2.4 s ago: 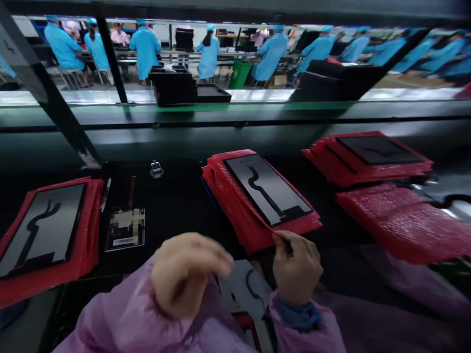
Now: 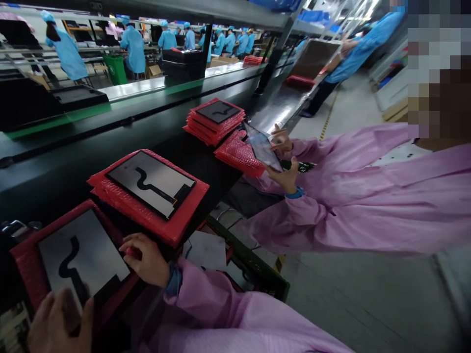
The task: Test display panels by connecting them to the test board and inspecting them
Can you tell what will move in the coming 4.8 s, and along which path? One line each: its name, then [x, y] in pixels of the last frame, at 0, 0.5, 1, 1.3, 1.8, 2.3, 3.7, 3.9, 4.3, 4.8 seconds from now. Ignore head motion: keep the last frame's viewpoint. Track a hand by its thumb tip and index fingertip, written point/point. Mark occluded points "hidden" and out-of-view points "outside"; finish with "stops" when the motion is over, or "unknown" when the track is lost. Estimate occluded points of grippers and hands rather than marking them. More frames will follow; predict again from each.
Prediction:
display panel with black flex cable: [82, 263] [75, 266] [80, 268] [84, 270] [84, 277] stops
red bubble wrap sleeve: [80, 270] [72, 275] [77, 278] [84, 278] stops
right hand: [124, 260]/[116, 253] [118, 263]/[106, 261] [64, 251]/[62, 241] [73, 254]/[71, 239] [79, 270]/[78, 247] [92, 275]/[78, 254] [63, 267]/[57, 278] [57, 277]/[76, 284] [67, 277]/[80, 278] [69, 277]/[80, 280]

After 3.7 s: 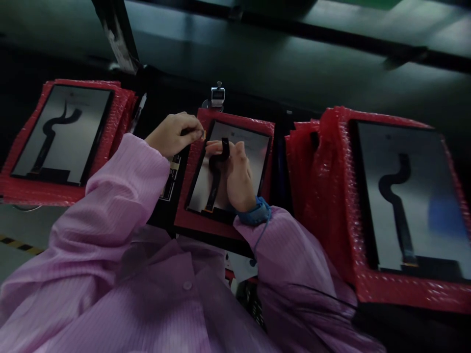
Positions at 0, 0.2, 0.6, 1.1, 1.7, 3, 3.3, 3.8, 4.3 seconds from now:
left hand: [199, 135]/[201, 140] [199, 142]/[197, 149] [199, 152]/[192, 160] [199, 153]/[192, 161] [197, 153]/[192, 161] [157, 160]/[165, 155] [161, 197]/[167, 181] [164, 199]/[174, 182] [193, 212]/[188, 195]
right hand: [228, 149]/[200, 147] [213, 150]/[209, 167] [210, 155]/[210, 165] [209, 157]/[209, 166] [208, 156]/[207, 165] [240, 133]/[215, 140] [250, 130]/[229, 137] [251, 188]/[248, 180] [257, 212]/[277, 184]

